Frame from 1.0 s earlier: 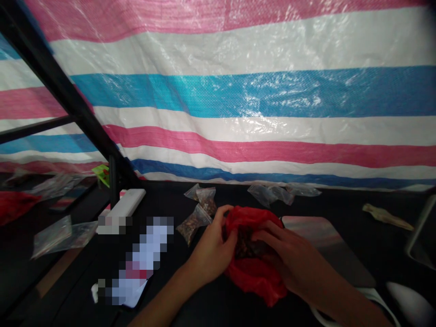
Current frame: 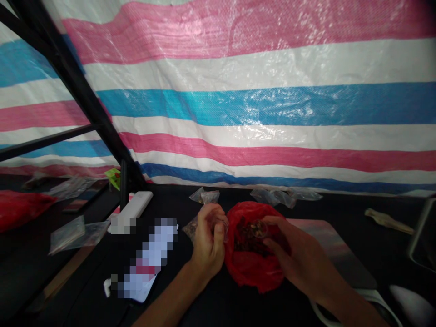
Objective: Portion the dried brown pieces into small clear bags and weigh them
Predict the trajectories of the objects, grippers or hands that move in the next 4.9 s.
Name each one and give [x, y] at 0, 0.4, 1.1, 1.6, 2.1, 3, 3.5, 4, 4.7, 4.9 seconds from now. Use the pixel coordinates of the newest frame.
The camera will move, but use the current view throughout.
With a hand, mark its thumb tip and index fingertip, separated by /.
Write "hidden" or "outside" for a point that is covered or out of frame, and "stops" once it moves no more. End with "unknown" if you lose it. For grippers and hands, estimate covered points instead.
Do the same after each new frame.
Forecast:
small clear plastic scoop cup: [262, 231] [251, 240] [251, 250] [255, 237] [263, 239] [261, 240] [258, 236] [255, 239] stops
small clear zip bag: [217, 223] [233, 241] [238, 243] [239, 238] [234, 236] [228, 229] [242, 244] [240, 243] [228, 235] [228, 234]
red plastic bag of dried brown pieces: [256, 245] [256, 245] [256, 245] [256, 245] [256, 245] [269, 244] [270, 244] [270, 244] [266, 244] [266, 243]
left hand: [220, 222]/[218, 208] [271, 287]/[249, 222] [245, 256]/[260, 233] [244, 238]/[245, 223] [242, 232]/[235, 231] [243, 230]/[234, 222] [252, 242]/[250, 241] [251, 239]/[246, 240] [236, 234]/[233, 229] [240, 228]/[236, 227]
right hand: [268, 235]/[261, 224] [262, 247]/[250, 228] [253, 260]/[236, 241] [260, 246]/[256, 228] [273, 242]/[259, 237] [266, 248]/[255, 239] [265, 244]/[253, 226] [259, 248]/[251, 227] [266, 249]/[254, 236] [261, 248]/[252, 230]

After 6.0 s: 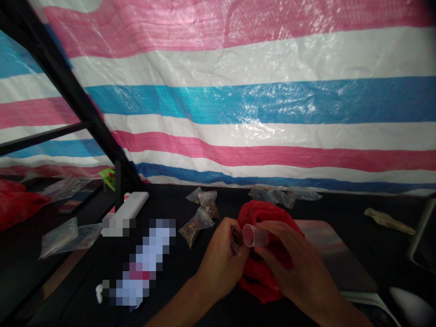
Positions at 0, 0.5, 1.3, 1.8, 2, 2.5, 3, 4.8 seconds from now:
small clear zip bag: [236, 241] [230, 237] [290, 242] [327, 241] [323, 241] [328, 242] [322, 242] [321, 245]
red plastic bag of dried brown pieces: [267, 249] [267, 249] [264, 249] [255, 239] [257, 244] [258, 253] stops
left hand: [243, 241]/[243, 237] [232, 236]/[232, 226] [270, 279]/[250, 222] [226, 224]/[227, 217] [235, 227]/[233, 217] [222, 213]/[228, 219] [215, 211]/[223, 214] [227, 215]/[230, 218]
right hand: [259, 245]/[257, 229] [262, 242]/[255, 226] [285, 251]/[281, 219] [315, 214]/[314, 204] [318, 231]/[312, 211] [325, 251]/[307, 219] [318, 246]/[303, 223] unknown

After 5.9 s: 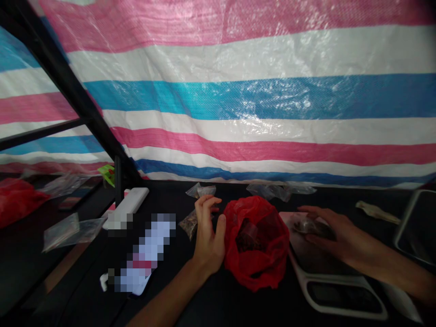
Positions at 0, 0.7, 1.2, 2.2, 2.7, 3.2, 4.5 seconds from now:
small clear zip bag: hidden [284, 233] [283, 232] [314, 229] [317, 235] [317, 235] [286, 234]
left hand: [221, 213]/[223, 202] [214, 209]/[218, 202] [214, 209]/[220, 204] [208, 204]/[214, 202] [231, 220]/[237, 206] [227, 216]/[232, 203] [226, 215]/[231, 203]

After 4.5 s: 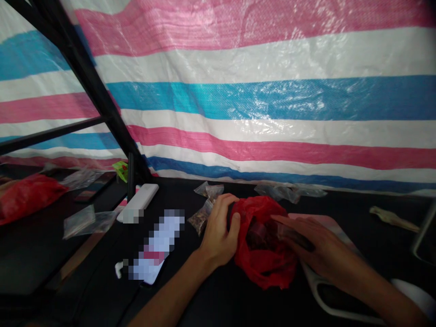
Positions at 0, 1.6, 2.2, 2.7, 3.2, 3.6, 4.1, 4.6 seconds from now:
small clear zip bag: [296, 237] [327, 235] [324, 229] [325, 229] [309, 233] [295, 236] [292, 236] [322, 232]
left hand: [235, 214]/[241, 203] [227, 206]/[233, 201] [223, 205]/[228, 198] [226, 207]/[231, 200] [225, 207]/[230, 198] [229, 211]/[232, 199] stops
right hand: [283, 240]/[273, 221] [336, 214]/[327, 207] [319, 232]/[309, 208] [315, 236]/[306, 210] unknown

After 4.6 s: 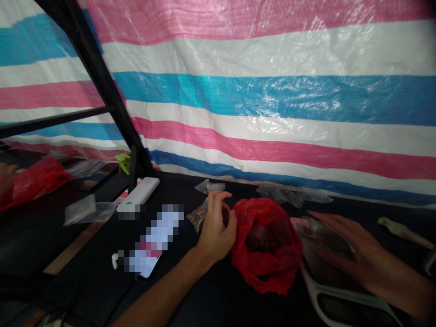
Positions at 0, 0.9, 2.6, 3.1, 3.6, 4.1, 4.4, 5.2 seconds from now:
small clear zip bag: [326, 238] [330, 240] [330, 240] [331, 243] [319, 233] [307, 237] [315, 235] [332, 245]
left hand: [230, 212]/[233, 197] [232, 213]/[235, 199] [243, 223]/[247, 210] [226, 212]/[233, 200] [227, 212]/[234, 201] [228, 213]/[238, 207] [227, 211]/[237, 207] [246, 228]/[250, 231]
right hand: [317, 245]/[309, 217] [319, 241]/[311, 213] [319, 246]/[313, 210] [344, 257]/[317, 222] [310, 237]/[304, 221] [294, 238]/[284, 219] [304, 235]/[294, 218] [352, 224]/[343, 211]

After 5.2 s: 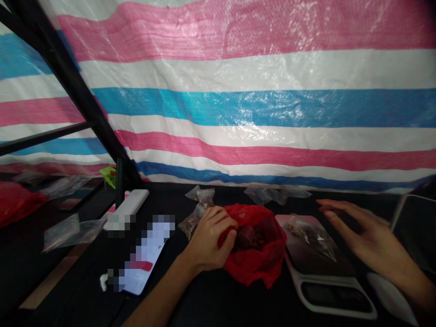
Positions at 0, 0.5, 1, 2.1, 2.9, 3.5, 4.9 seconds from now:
small clear zip bag: [311, 236] [311, 234] [308, 230] [251, 217] [242, 234] [244, 235] [204, 206]
red plastic bag of dried brown pieces: [253, 243] [254, 241] [253, 241] [254, 253] stops
left hand: [234, 231]/[239, 233] [239, 237]/[245, 221] [241, 241]/[244, 218] [243, 232]/[241, 211] [242, 223]/[244, 227] [243, 223]/[246, 226] [194, 196]/[195, 198]
right hand: [324, 215]/[317, 204] [308, 233]/[299, 209] [305, 238]/[296, 210] [249, 217]/[248, 195] [252, 224]/[250, 204] [249, 223]/[250, 207] [254, 227]/[252, 213]

